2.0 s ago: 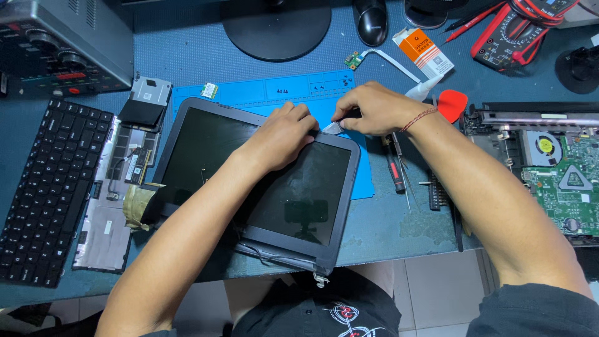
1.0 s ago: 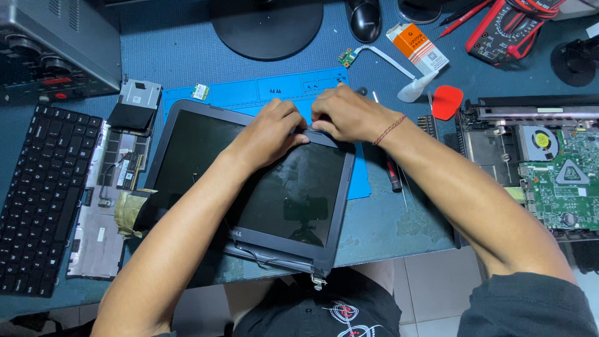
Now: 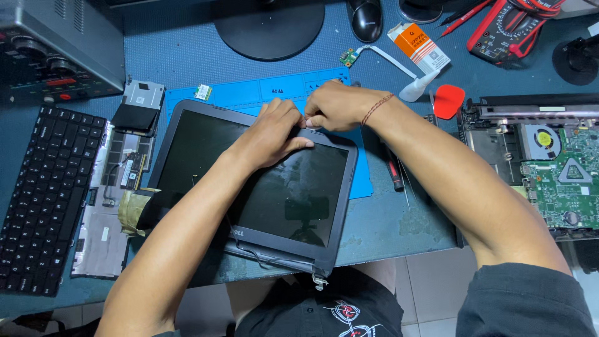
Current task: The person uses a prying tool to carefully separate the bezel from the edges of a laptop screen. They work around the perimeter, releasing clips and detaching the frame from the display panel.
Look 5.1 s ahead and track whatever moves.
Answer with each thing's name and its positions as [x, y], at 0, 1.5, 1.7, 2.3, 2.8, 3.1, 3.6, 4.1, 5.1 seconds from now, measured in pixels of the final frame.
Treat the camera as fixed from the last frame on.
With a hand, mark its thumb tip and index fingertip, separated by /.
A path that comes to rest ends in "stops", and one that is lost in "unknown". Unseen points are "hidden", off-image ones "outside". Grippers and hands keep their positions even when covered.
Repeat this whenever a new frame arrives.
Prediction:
laptop display assembly with dark gray bezel: [251, 180] [256, 198] [260, 208] [266, 213] [267, 208] [268, 215] [264, 215] stops
small metal prying tool with black grip: [309, 124] [349, 165] [355, 197] [352, 245] [344, 261] [378, 251] [352, 244] [351, 238] [345, 237]
left hand: [311, 147]/[299, 128] [233, 264]/[204, 238] [233, 253]/[206, 233] [225, 231]/[201, 221] [280, 287]/[263, 258] [357, 305]/[342, 271] [343, 291]/[334, 282] [345, 294]/[336, 288] [347, 270]/[337, 243]
right hand: [306, 122]/[317, 128] [341, 172]/[349, 164] [352, 203]/[359, 198] [347, 243]/[359, 237] [339, 255]/[354, 254] [359, 257]/[362, 233] [354, 252]/[346, 237] [353, 245]/[345, 230] [350, 240]/[340, 225]

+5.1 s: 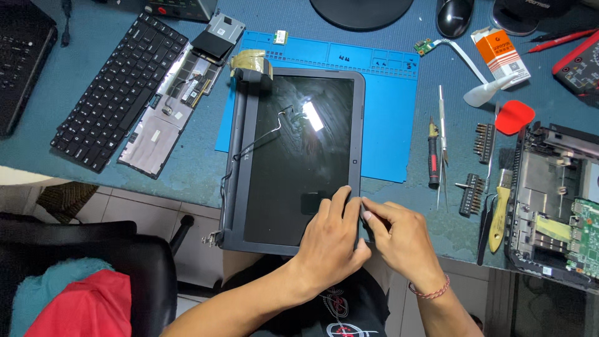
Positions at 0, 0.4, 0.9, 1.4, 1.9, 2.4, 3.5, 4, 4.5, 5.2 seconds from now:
small metal prying tool with black grip: [364, 211] [365, 204] [366, 205] [364, 204] [365, 199] [361, 190] [360, 181] [365, 177] [366, 211] [362, 209]
left hand: [357, 237]/[356, 207] [354, 241]/[351, 212] [351, 238]/[348, 222] [348, 239]/[347, 226] [355, 225]/[349, 212] [354, 221]/[349, 212] [356, 220]/[347, 207] [358, 190]/[354, 176] [344, 209]/[360, 185] [342, 215]/[356, 198]
right hand: [368, 214]/[362, 199] [369, 206]/[365, 206] [365, 207]/[374, 211] [367, 207]/[371, 213] [365, 201]/[369, 204] [361, 197]/[368, 201] [364, 182]/[371, 189] [375, 183]/[367, 172] [372, 218]/[367, 208] [357, 222]/[362, 216]

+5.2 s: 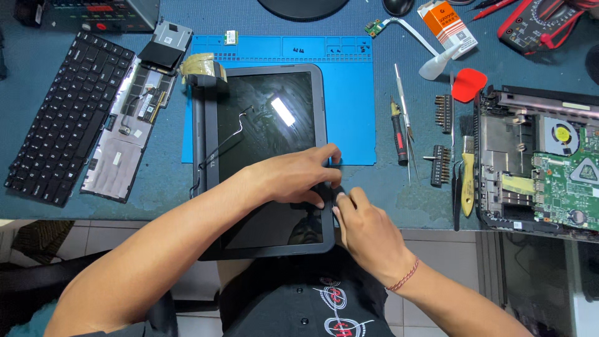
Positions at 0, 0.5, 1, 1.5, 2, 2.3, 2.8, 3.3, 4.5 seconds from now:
small metal prying tool with black grip: [338, 197] [349, 183] [338, 154] [335, 151] [332, 135] [329, 129] [330, 116] [327, 109] [327, 102]
left hand: [320, 205]/[330, 187] [333, 216]/[330, 186] [330, 178]/[314, 151] [330, 173]/[311, 140] [328, 176]/[314, 143] [328, 176]/[316, 145] [326, 148]/[309, 121] [323, 146]/[311, 120] [324, 129]/[309, 106]
right hand: [335, 210]/[339, 203] [345, 192]/[350, 182] [340, 164]/[339, 148] [338, 161]/[337, 147] [334, 143]/[334, 131] [332, 139]/[331, 128] [333, 122]/[331, 109] [330, 120]/[330, 112] [330, 111]/[328, 109]

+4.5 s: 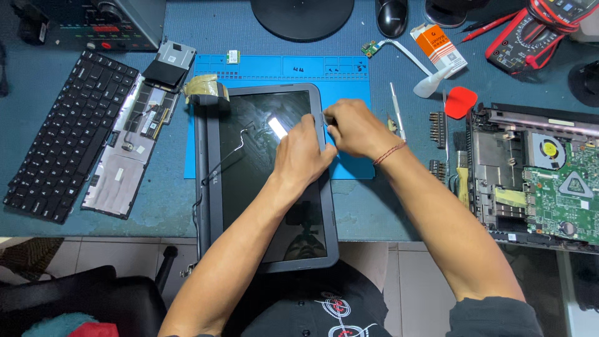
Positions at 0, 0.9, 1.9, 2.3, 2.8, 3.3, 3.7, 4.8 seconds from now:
laptop display assembly with dark gray bezel: [265, 178] [265, 178] [264, 180] [265, 180] [264, 181] [263, 182] [263, 181] [258, 194]
small metal prying tool with black grip: [328, 120] [321, 101] [334, 146] [333, 147] [335, 152] [343, 142] [333, 137] [339, 116]
left hand: [325, 146]/[311, 124] [326, 143]/[307, 114] [316, 146]/[313, 126] [325, 138]/[311, 131] [328, 128]/[317, 134] [324, 169]/[315, 158] [327, 275]/[326, 251] [297, 289]/[303, 248]
right hand: [331, 128]/[329, 126] [330, 111]/[327, 106] [335, 151]/[331, 148] [336, 152]/[331, 144] [329, 156]/[330, 141] [320, 148]/[338, 155] [317, 154]/[330, 144] [343, 129]/[346, 120]

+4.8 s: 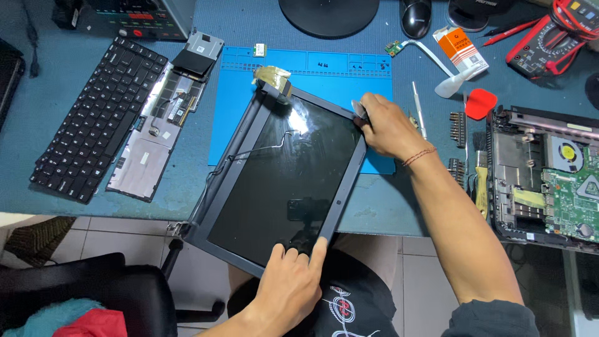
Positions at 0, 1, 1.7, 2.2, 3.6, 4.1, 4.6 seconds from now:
laptop display assembly with dark gray bezel: [279, 183] [287, 148] [290, 147] [296, 151] stops
small metal prying tool with black grip: [360, 111] [382, 172] [383, 176] [393, 184] [387, 220] [387, 216] [394, 208]
left hand: [314, 279]/[322, 237] [217, 220]/[238, 201] [225, 211]/[245, 195] [257, 216]/[260, 200] [365, 215]/[361, 201] [377, 213]/[371, 199] [380, 212]/[374, 195]
right hand: [363, 124]/[367, 115] [377, 181]/[384, 179] [375, 187]/[385, 184] [381, 193]/[392, 192] [386, 228]/[390, 222] [384, 222]/[386, 220] [396, 218]/[396, 211]

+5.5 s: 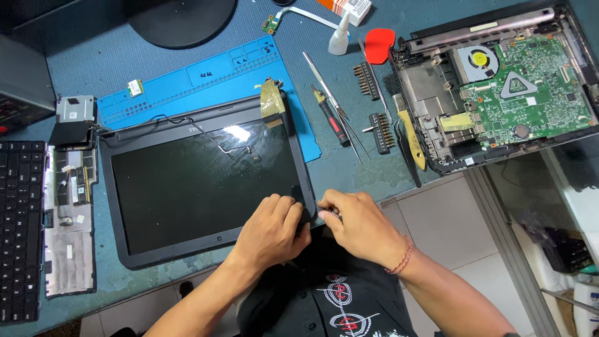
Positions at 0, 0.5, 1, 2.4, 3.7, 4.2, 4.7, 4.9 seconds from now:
small metal prying tool with black grip: [324, 210] [315, 183] [317, 183] [306, 135] [308, 133] [306, 124] stops
left hand: [309, 222]/[298, 209] [316, 213]/[301, 202] [315, 212]/[301, 203] [316, 215]/[292, 179] [303, 166]/[292, 150] [302, 167]/[292, 159] stops
right hand: [324, 215]/[322, 212] [320, 189]/[317, 183] [315, 188]/[314, 185] [304, 142]/[301, 139] [310, 135]/[306, 132] [308, 127]/[304, 122] [312, 116]/[308, 112] [315, 118]/[309, 117]

